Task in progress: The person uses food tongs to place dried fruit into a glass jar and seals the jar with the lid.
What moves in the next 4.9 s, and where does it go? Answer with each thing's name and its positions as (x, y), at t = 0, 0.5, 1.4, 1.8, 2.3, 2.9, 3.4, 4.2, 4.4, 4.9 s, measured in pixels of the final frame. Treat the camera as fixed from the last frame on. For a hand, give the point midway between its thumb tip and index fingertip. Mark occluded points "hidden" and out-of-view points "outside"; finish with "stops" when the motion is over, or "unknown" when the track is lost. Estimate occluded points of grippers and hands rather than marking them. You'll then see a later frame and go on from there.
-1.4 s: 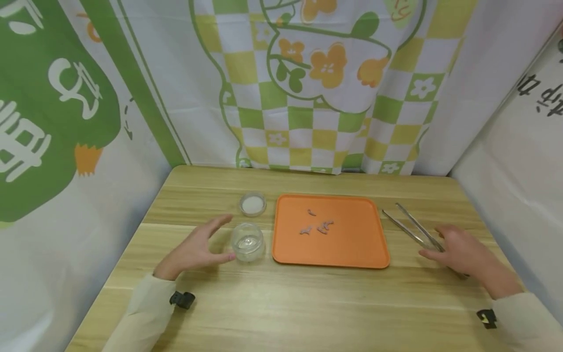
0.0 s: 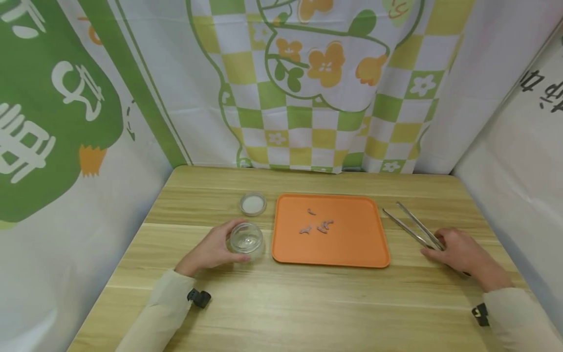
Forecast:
metal food tongs: (421, 234) (421, 233) (422, 229) (423, 227) (424, 225) (414, 220) (401, 222) (385, 227) (379, 227) (371, 231)
right hand: (416, 244) (414, 244) (419, 240) (422, 239) (422, 237) (416, 232) (402, 231) (386, 235) (382, 236) (372, 238)

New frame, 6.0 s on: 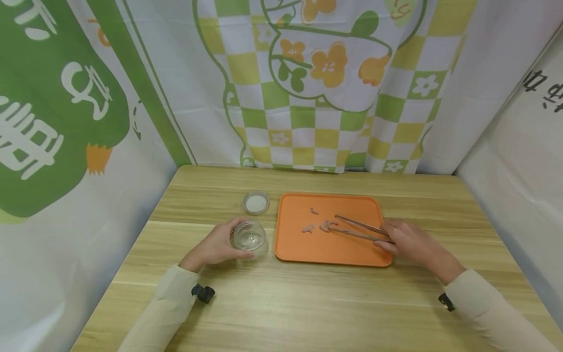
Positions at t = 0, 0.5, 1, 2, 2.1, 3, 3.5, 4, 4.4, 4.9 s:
metal food tongs: (366, 231) (365, 232) (366, 233) (367, 233) (367, 233) (355, 226) (342, 225) (328, 224) (313, 224) (293, 224)
dried fruit piece: (333, 224) (333, 224) (336, 225) (337, 226) (336, 225) (323, 219) (309, 220) (295, 222) (281, 224) (259, 225)
right hand: (369, 239) (369, 242) (369, 241) (372, 245) (373, 244) (364, 237) (351, 235) (338, 234) (323, 233) (304, 231)

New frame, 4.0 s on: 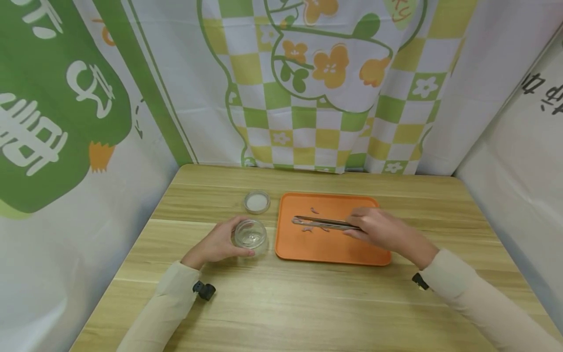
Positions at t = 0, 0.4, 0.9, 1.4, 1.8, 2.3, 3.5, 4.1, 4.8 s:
metal food tongs: (329, 223) (313, 223) (294, 223) (283, 226) (284, 224) (310, 210) (342, 212) stops
dried fruit piece: (296, 221) (282, 222) (261, 224) (249, 226) (251, 237) stops
right hand: (338, 233) (324, 232) (304, 230) (294, 233) (294, 231) (316, 219) (349, 222) stops

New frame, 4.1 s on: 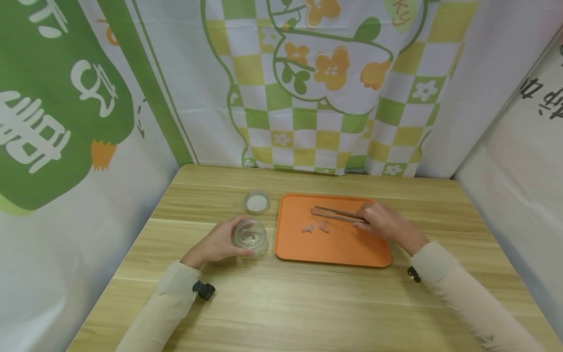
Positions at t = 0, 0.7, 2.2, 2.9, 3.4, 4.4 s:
metal food tongs: (342, 215) (342, 216) (339, 210) (325, 213) (311, 215) (288, 222)
dried fruit piece: (314, 210) (314, 212) (309, 205) (293, 210) (280, 215) (254, 224)
right hand: (346, 224) (346, 225) (343, 219) (330, 220) (319, 224) (298, 229)

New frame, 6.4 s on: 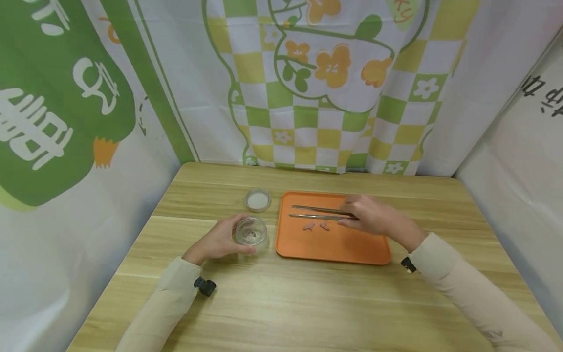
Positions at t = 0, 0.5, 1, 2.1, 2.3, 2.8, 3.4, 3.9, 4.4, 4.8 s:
metal food tongs: (324, 213) (337, 216) (344, 224) (343, 226) (344, 227) (343, 228) (340, 222) (333, 219) (321, 219) (306, 217)
dried fruit piece: (311, 226) (311, 226) (311, 226) (311, 226) (314, 225) (314, 225) (310, 219) (300, 217) (288, 218) (273, 218)
right hand: (332, 222) (344, 224) (352, 231) (349, 234) (350, 235) (351, 235) (346, 230) (339, 227) (327, 226) (317, 225)

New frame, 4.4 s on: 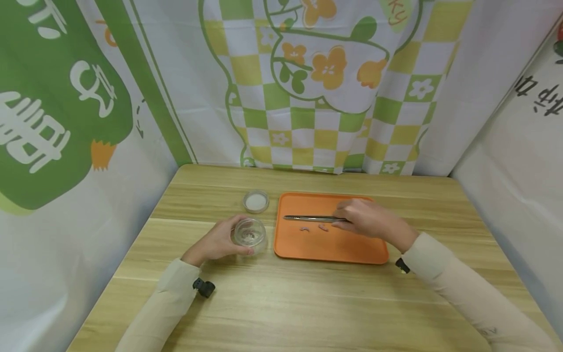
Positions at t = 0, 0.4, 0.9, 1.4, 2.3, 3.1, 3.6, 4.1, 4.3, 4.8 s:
metal food tongs: (318, 219) (303, 217) (287, 219) (284, 222) (317, 218) (335, 229) (336, 232) (336, 232) (336, 232) (337, 226)
dried fruit piece: (286, 218) (271, 218) (253, 222) hidden hidden hidden hidden hidden hidden hidden
right hand: (325, 226) (315, 225) (298, 227) (295, 227) (326, 226) (344, 238) (342, 240) (342, 240) (342, 240) (342, 234)

